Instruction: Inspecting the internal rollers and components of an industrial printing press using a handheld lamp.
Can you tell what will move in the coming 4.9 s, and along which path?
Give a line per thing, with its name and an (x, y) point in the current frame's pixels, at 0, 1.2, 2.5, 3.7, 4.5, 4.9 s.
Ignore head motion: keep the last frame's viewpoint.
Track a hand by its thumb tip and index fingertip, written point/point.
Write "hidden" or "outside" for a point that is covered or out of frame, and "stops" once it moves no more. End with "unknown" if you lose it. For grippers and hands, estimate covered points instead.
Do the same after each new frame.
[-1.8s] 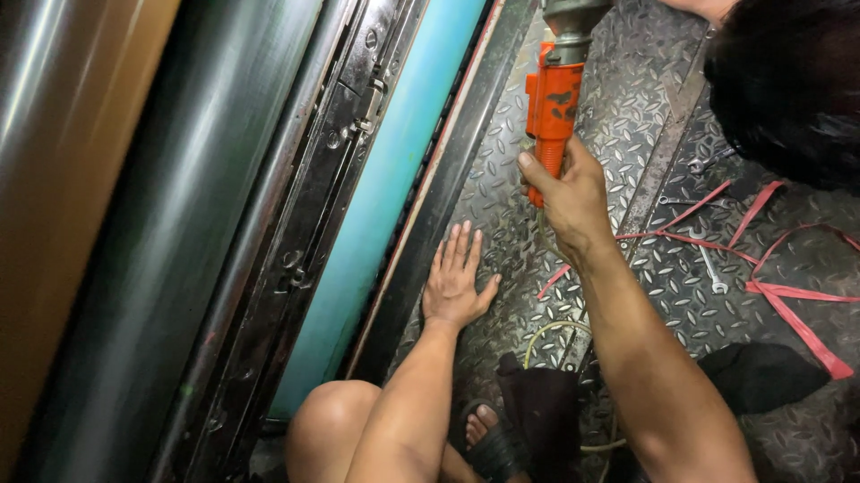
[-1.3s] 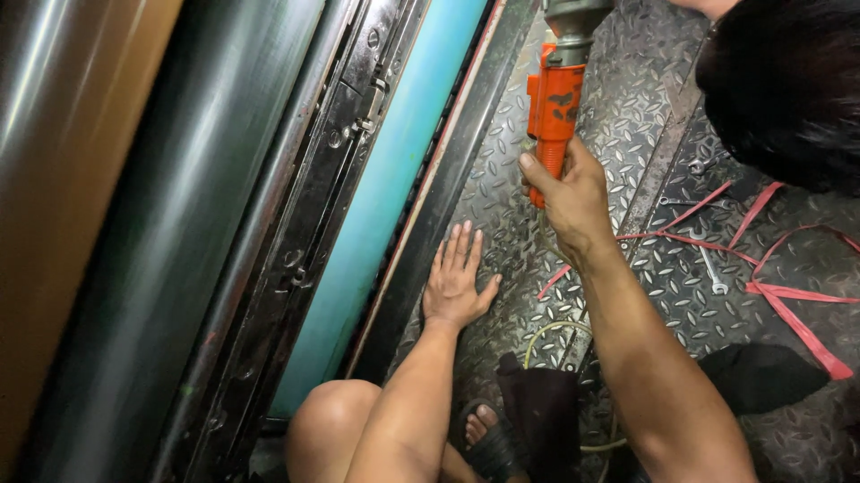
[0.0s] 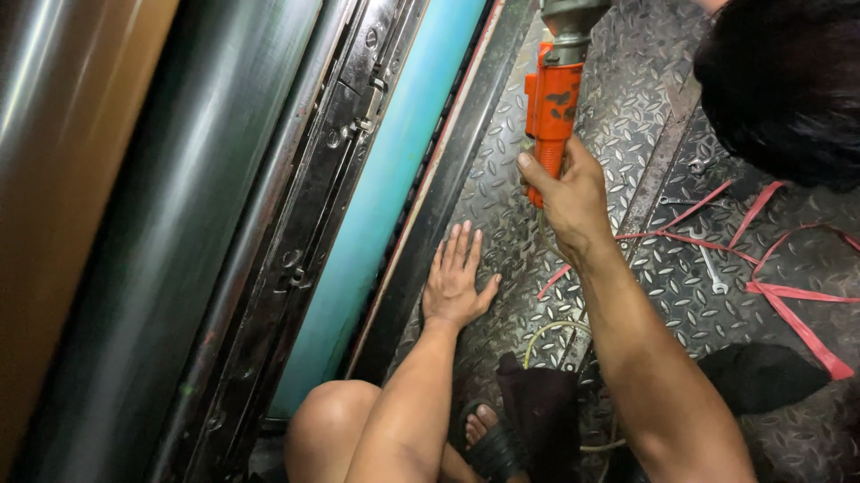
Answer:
orange-handled corded work lamp: (559, 89) (557, 90) (547, 93) (542, 97) (563, 42) (554, 54)
left hand: (498, 278)/(479, 232) (497, 278)/(478, 232) (497, 278)/(478, 232) (497, 279)/(478, 233) (393, 114)/(391, 26) (445, 97)/(447, 7)
right hand: (523, 161)/(538, 143) (521, 163)/(537, 140) (515, 166)/(530, 140) (512, 166)/(529, 145) (532, 131)/(551, 121) (527, 141)/(541, 126)

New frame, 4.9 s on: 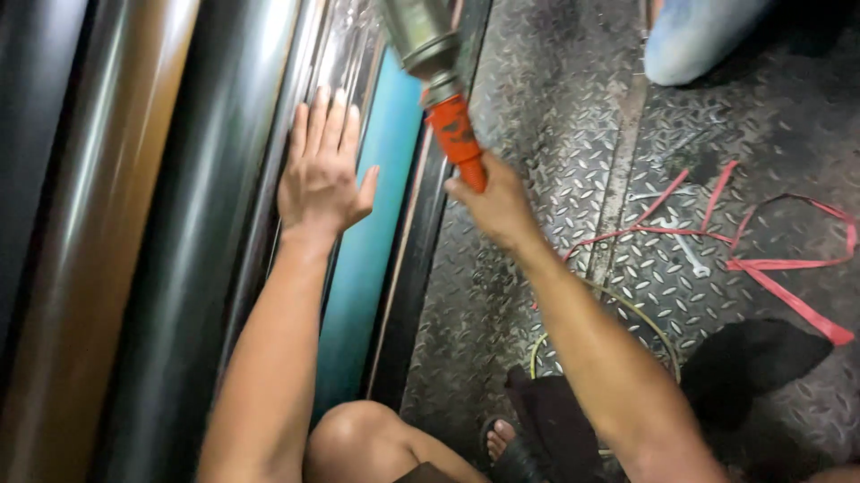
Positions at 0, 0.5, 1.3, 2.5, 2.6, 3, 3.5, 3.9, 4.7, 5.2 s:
orange-handled corded work lamp: (449, 115) (430, 126) (472, 117) (456, 147) (454, 140) (459, 150) (452, 154) (455, 156) (452, 158) (508, 84)
left hand: (371, 169)/(347, 108) (409, 160)/(388, 113) (474, 300)/(456, 259) stops
right hand: (445, 188)/(459, 171) (434, 196)/(448, 162) (460, 178)/(482, 155) (444, 207)/(457, 194) (442, 208)/(456, 196) (448, 212)/(462, 200) (444, 214)/(458, 199) (444, 216)/(458, 203) (444, 218)/(458, 205) (489, 174)/(508, 145)

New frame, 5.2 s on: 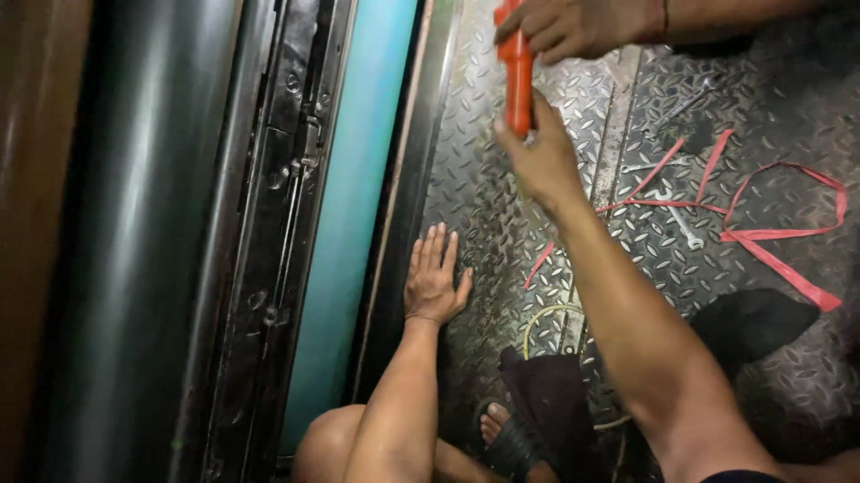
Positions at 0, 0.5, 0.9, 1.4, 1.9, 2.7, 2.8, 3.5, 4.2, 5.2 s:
orange-handled corded work lamp: (515, 24) (485, 20) (493, 24) (478, 26) (475, 27) (481, 27) (482, 27) (481, 29) (480, 29) (473, 35)
right hand: (495, 129)/(513, 97) (535, 130)/(542, 122) (488, 101)/(491, 89) (471, 104)/(467, 84) (471, 104)/(464, 89) (475, 104)/(470, 86) (476, 105)/(470, 87) (476, 105)/(472, 84) (476, 106)/(474, 83) (472, 112)/(472, 84)

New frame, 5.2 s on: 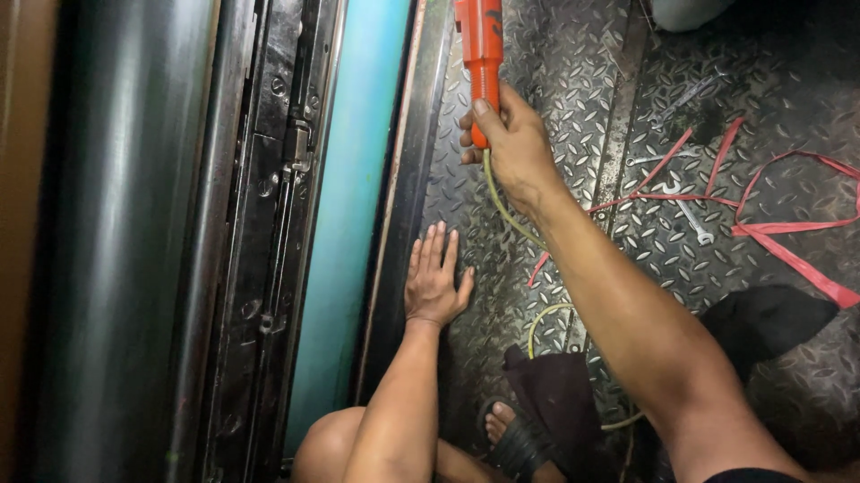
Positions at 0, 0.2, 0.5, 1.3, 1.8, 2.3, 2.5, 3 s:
orange-handled corded work lamp: (481, 26) (480, 27) (480, 29) (476, 73) (478, 68) stops
right hand: (478, 107)/(478, 78) (479, 107)/(476, 80) (478, 106)/(475, 81) (475, 113)/(467, 95) (477, 111)/(472, 88) stops

